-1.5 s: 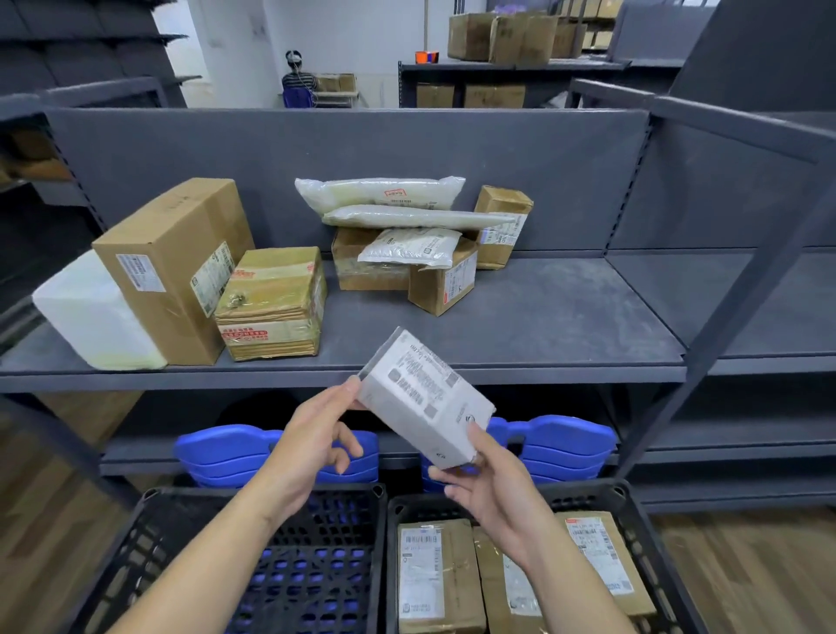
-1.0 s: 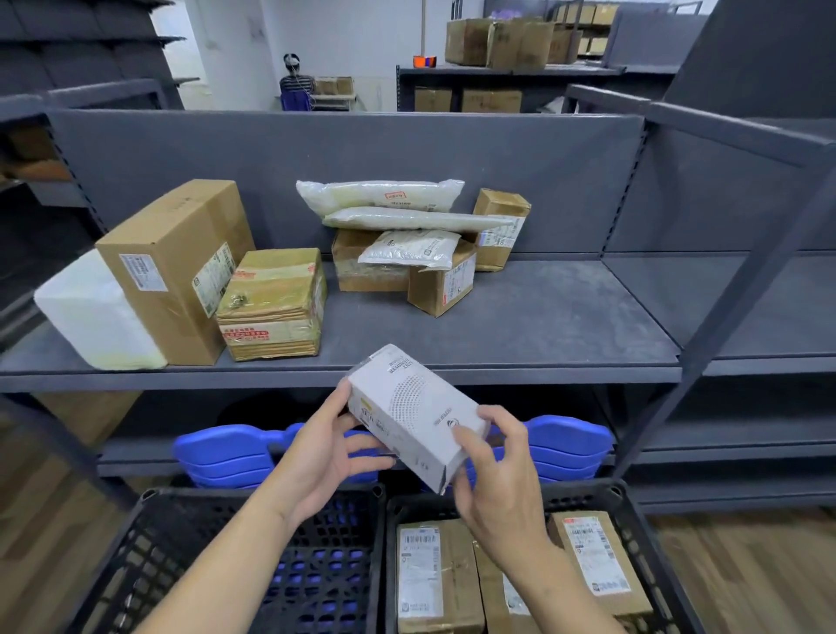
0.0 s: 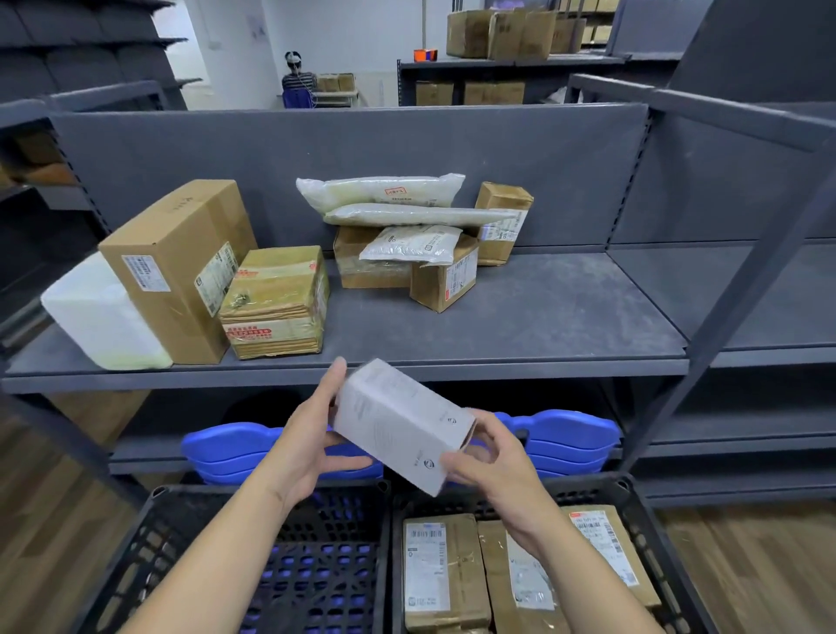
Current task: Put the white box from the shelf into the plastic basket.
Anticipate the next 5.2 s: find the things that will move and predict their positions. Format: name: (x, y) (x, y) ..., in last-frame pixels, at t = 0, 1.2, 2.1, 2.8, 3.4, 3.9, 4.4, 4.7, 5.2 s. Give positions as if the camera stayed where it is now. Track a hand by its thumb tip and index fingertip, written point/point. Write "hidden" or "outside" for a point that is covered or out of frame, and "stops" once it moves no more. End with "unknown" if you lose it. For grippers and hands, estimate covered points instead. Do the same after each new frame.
small white box: (402, 425) (411, 432) (423, 430) (411, 443) (401, 492) (336, 535) (340, 554) (355, 557) (359, 560)
left hand: (347, 362)/(372, 387) (360, 399)/(380, 406) (392, 444)/(387, 391) (353, 423)/(371, 406) (347, 482)/(361, 472) (308, 574)/(292, 518) (328, 573)/(310, 533) (338, 575)/(313, 538) (325, 559)/(319, 541)
right hand: (444, 459)/(448, 422) (461, 463)/(450, 430) (454, 474)/(455, 431) (458, 472)/(457, 452) (450, 502)/(448, 483) (361, 555)/(366, 524) (325, 570)/(359, 543) (343, 563)/(368, 544) (342, 583)/(361, 545)

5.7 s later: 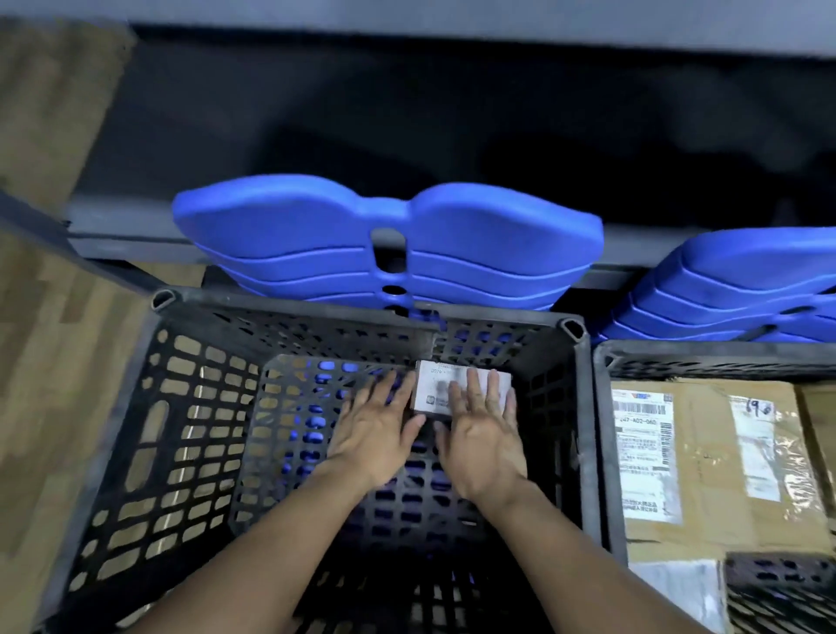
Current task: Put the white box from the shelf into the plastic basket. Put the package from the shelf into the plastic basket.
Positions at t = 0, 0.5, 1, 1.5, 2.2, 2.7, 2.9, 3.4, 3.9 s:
left hand: (421, 410)/(408, 366) (545, 499)/(447, 321) outside unknown
right hand: (438, 413)/(457, 372) (635, 530)/(580, 365) outside unknown

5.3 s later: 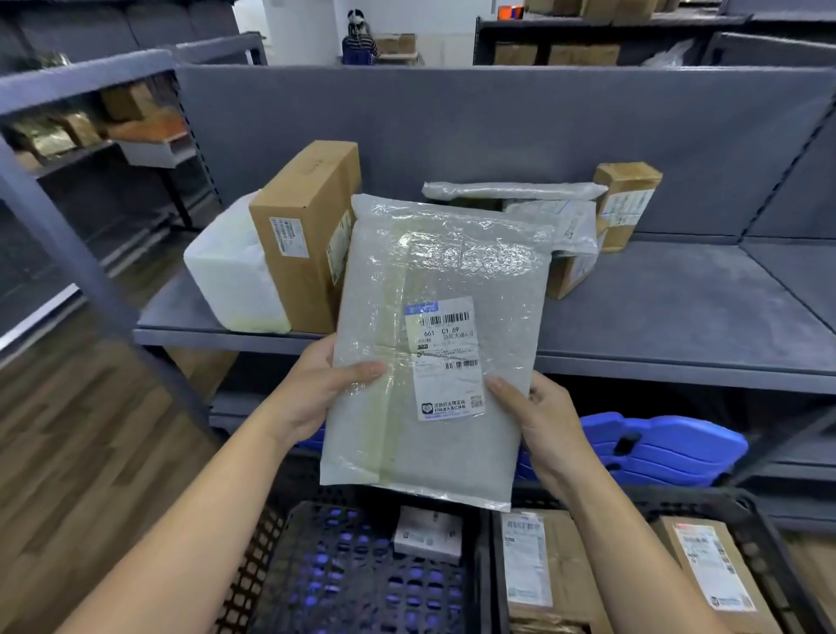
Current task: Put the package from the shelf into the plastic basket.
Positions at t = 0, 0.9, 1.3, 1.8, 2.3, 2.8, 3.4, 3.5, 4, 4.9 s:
large white bubble mailer: (435, 350) (395, 333) (456, 331) (447, 324) (413, 320) (383, 288) (388, 272) (396, 257) (464, 225) (361, 295)
left hand: (388, 370)/(387, 341) (368, 340)/(375, 318) (405, 355)/(421, 319) (388, 321)/(398, 311) (373, 325)/(368, 308) (351, 293)/(349, 272) (351, 260)/(353, 253) (311, 230)/(359, 251) (334, 266)/(372, 286) (322, 314)/(324, 339)
right hand: (490, 381)/(481, 374) (365, 366)/(433, 308) (459, 348)/(450, 332) (507, 351)/(498, 334) (464, 327)/(467, 318) (421, 415)/(398, 331) (454, 364)/(425, 309) (451, 348)/(449, 303) (514, 299)/(476, 295) (437, 368)/(412, 348)

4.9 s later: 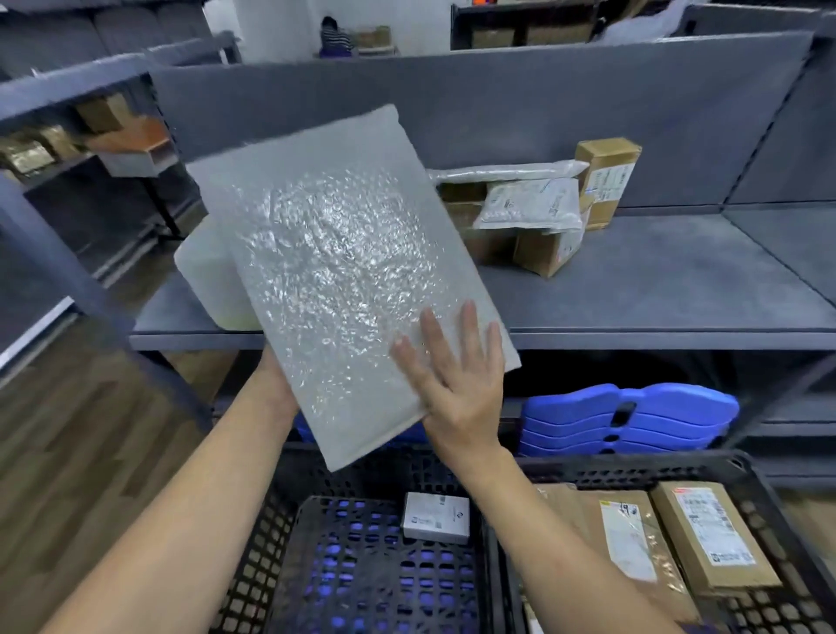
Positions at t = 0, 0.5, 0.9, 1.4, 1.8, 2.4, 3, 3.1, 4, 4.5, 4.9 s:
large white bubble mailer: (353, 281) (453, 261) (425, 303) (397, 295) (404, 388) (402, 381) (409, 408) (415, 414) (482, 420) (393, 425) (370, 404)
left hand: (316, 303)/(320, 327) (353, 280)/(351, 268) (348, 270)/(352, 281) (339, 287)/(369, 290) (357, 362)/(357, 293) (352, 331)/(352, 355) (330, 400)/(364, 377) (345, 388)/(368, 382) (359, 430)/(354, 347) (335, 406)/(340, 393) (319, 414)/(330, 386)
right hand: (432, 348)/(406, 328) (435, 371)/(459, 355) (441, 391)/(443, 368) (499, 341)/(482, 336) (496, 344)/(466, 355) (475, 352)/(464, 360) (481, 386)/(472, 377) (484, 393)/(474, 384) (494, 463)/(453, 482) (472, 376)/(451, 371) (432, 390)/(433, 375)

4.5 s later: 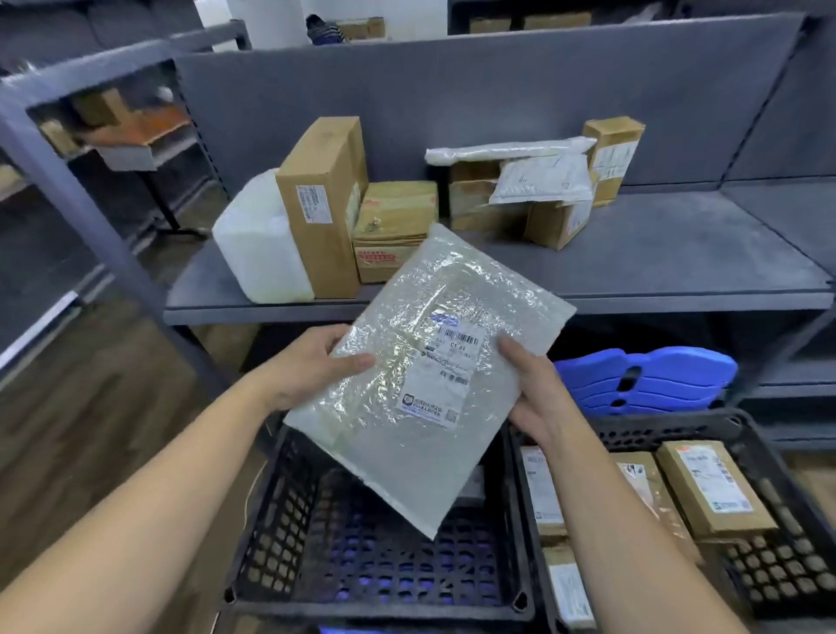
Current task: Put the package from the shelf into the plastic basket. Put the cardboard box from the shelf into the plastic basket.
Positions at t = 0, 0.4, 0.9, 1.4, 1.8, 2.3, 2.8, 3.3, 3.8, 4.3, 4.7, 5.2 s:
large white bubble mailer: (431, 373) (420, 363) (377, 490) (354, 533) (360, 544) (362, 551) (360, 553) (364, 537) stops
taped cardboard box with red print: (395, 227) (395, 227) (395, 227) (395, 227) (395, 227) (395, 227) (395, 227) (395, 227) (395, 227) (395, 227) (395, 222) (418, 237)
left hand: (376, 359)/(377, 349) (358, 370)/(364, 347) (344, 494)/(318, 423) (338, 539)/(315, 479) (341, 560)/(344, 484) (338, 568)/(354, 489) (343, 555)/(356, 484) (363, 494)/(355, 473) (391, 434)/(374, 403) (380, 307)/(363, 295) (386, 243)/(354, 244) (383, 241)/(385, 263)
right hand: (500, 330)/(476, 330) (459, 347)/(458, 336) (393, 471)/(412, 446) (363, 531)/(388, 469) (365, 547)/(387, 484) (354, 559)/(368, 496) (358, 565)/(372, 497) (373, 491)/(394, 467) (397, 435)/(423, 406) (430, 333)/(449, 317) (420, 223)/(442, 219) (448, 237)/(442, 228)

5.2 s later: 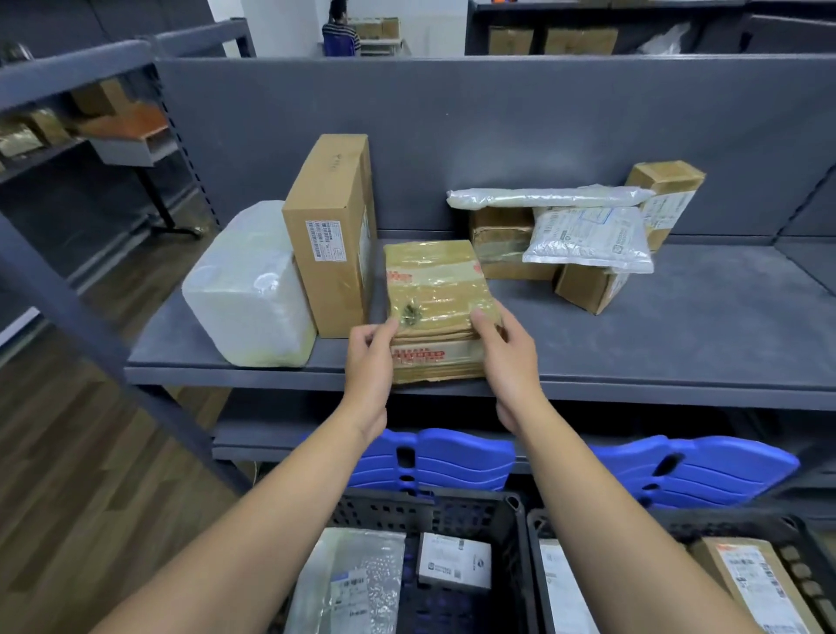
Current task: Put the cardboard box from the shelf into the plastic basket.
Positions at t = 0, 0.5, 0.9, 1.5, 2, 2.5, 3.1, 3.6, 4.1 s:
taped cardboard box with red print: (439, 309) (444, 384) (458, 457) (480, 476) (508, 439) (524, 458) (528, 476) (543, 469) (521, 448)
left hand: (395, 312)/(395, 332) (412, 408)/(406, 389) (436, 511)/(437, 482) (454, 530)/(484, 519) (422, 452)/(424, 435) (502, 462)/(487, 445) (554, 506)/(502, 457) (596, 505)/(534, 433) (516, 443)/(520, 457)
right hand: (477, 310)/(470, 297) (508, 444)/(517, 409) (491, 616)/(525, 569) (533, 592)/(576, 589) (521, 583)/(615, 498) (627, 558)/(595, 515) (664, 552)/(634, 496) (647, 491)/(600, 488) (625, 498)/(597, 488)

